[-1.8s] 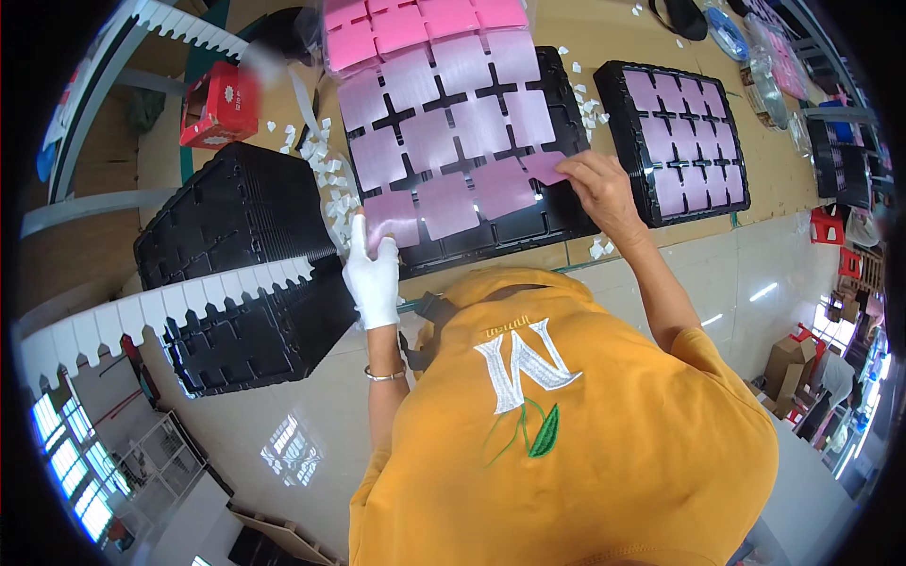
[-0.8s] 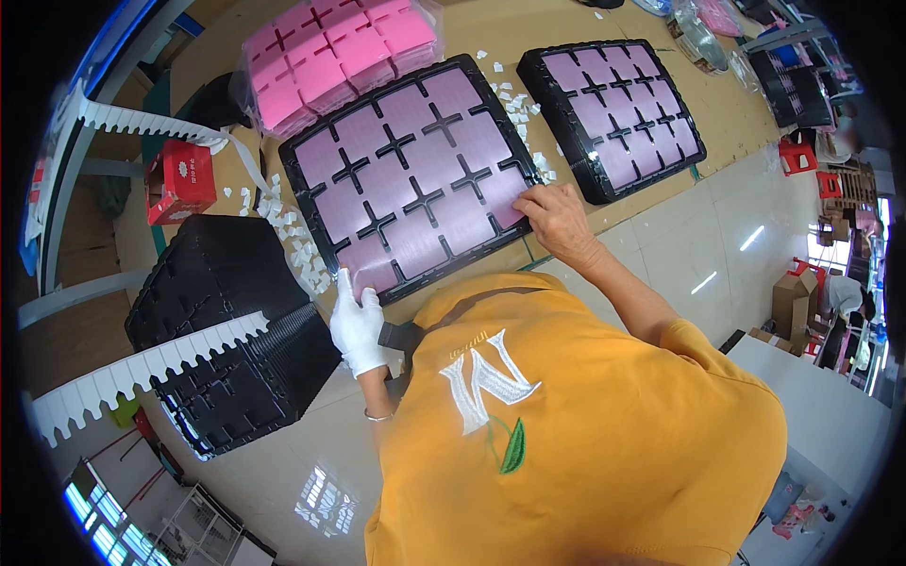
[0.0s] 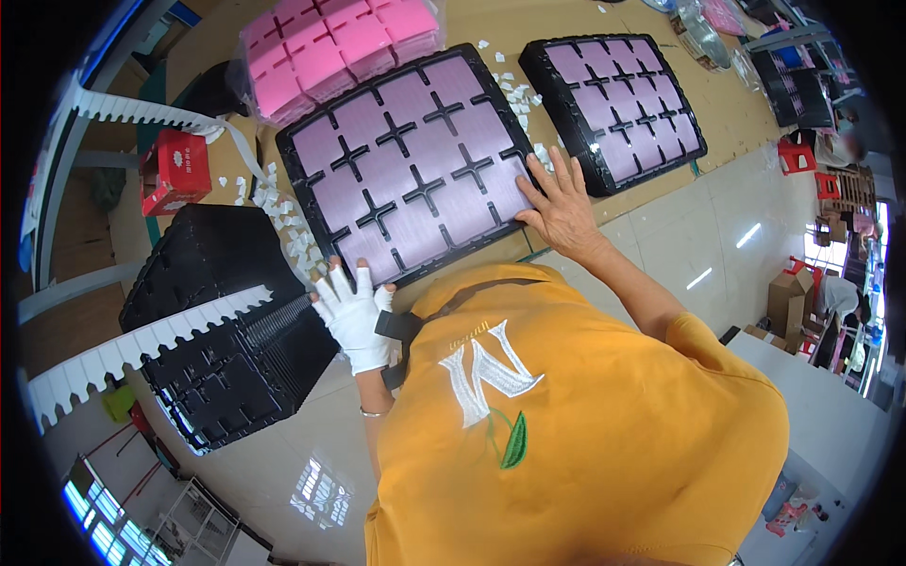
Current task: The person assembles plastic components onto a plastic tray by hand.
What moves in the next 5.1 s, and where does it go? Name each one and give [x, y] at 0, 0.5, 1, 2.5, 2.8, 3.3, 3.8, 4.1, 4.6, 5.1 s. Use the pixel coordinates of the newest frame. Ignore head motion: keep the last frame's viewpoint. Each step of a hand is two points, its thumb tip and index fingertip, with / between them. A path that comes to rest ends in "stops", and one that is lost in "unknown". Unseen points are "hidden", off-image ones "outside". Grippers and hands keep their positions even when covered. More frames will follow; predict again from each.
pink slotted sheet: [409, 164] [409, 164] [409, 164] [411, 159] [475, 139] [617, 105] [629, 98] stops
black plastic tray: [409, 167] [409, 167] [409, 167] [411, 165] [474, 143] [617, 109] [627, 99] stops
left hand: [389, 285]/[359, 261] [388, 292]/[359, 273] [370, 268]/[334, 252] [309, 210]/[306, 203] [342, 190]/[337, 179] [535, 131]/[514, 117] [538, 118]/[524, 98] [532, 90]/[538, 74] [588, 173]/[595, 141] [601, 194]/[603, 158]
right hand: [515, 219]/[524, 181] [524, 218]/[534, 178] [512, 178]/[522, 140] [526, 114]/[527, 110] [592, 111]/[589, 107] [675, 98]/[672, 95] [674, 90]/[669, 85] [632, 74]/[636, 58] [677, 121]/[681, 106] [676, 147]/[672, 139]

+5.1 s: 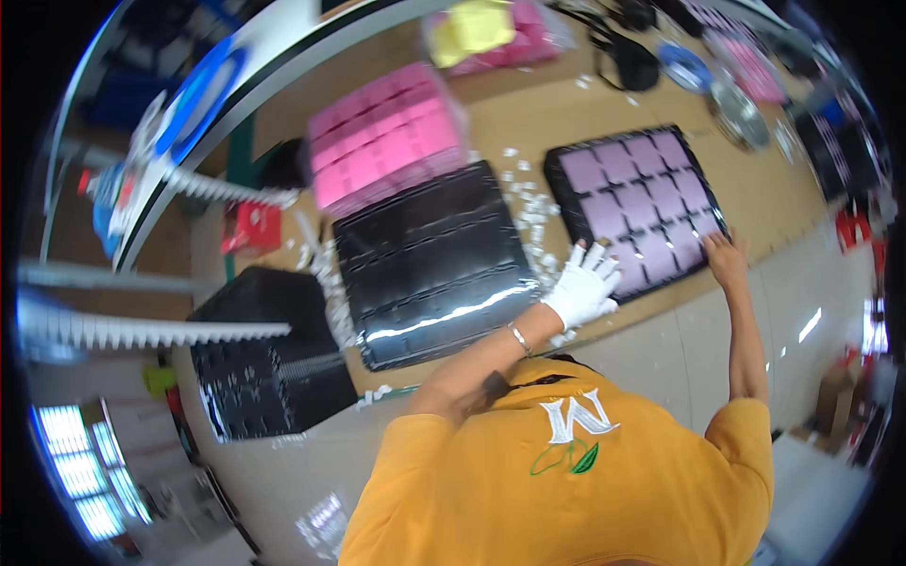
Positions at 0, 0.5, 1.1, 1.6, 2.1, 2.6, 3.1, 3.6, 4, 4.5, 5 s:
long white strip of adhesive tabs: [234, 191] [257, 155] [214, 212] [245, 256] [238, 265] [250, 276] [240, 265] [222, 244] [235, 244] [237, 241] [219, 242]
small white adhesive tab: hidden hidden hidden [288, 260] [287, 276] [383, 334] stops
small white adhesive tab: hidden hidden hidden hidden hidden hidden hidden [286, 259] [308, 251] [385, 229] hidden
left hand: [608, 305]/[614, 269] [304, 209]/[278, 199] [306, 261]/[318, 267] [291, 275]/[307, 277] [297, 281]/[308, 290] [282, 282]/[293, 275] [288, 283]/[299, 280] [291, 287]/[303, 284] [291, 287]/[304, 282] [290, 288]/[300, 283] [289, 286]/[303, 293]
right hand: [708, 250]/[706, 240] [466, 245]/[464, 219] [312, 238]/[311, 238] [289, 258]/[297, 261] [291, 275]/[301, 280] [384, 331]/[390, 324] [370, 293]/[374, 285] [276, 269]/[285, 268] [295, 257]/[307, 256] [378, 232]/[377, 224] [269, 261]/[281, 266]

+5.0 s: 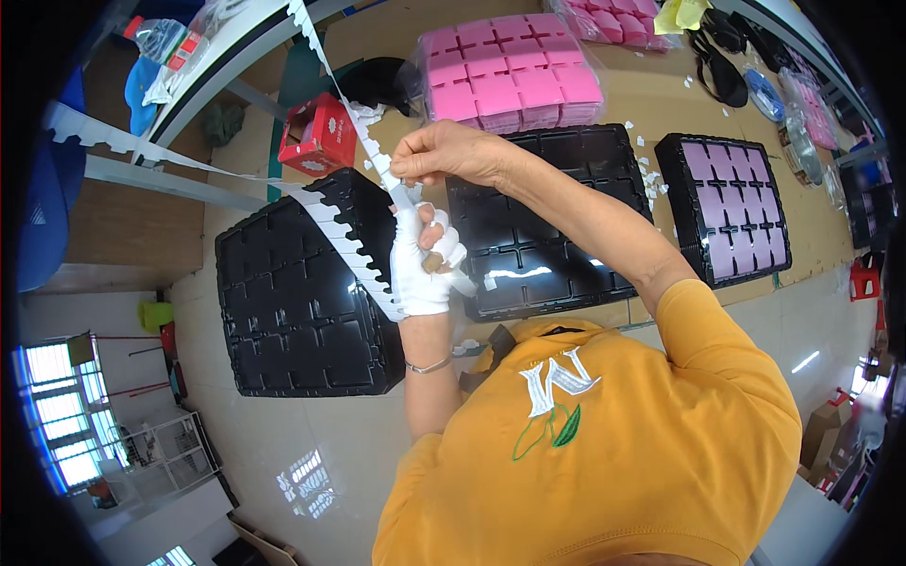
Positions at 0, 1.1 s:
right hand: [389, 167]/[393, 179] [578, 138]/[577, 125]

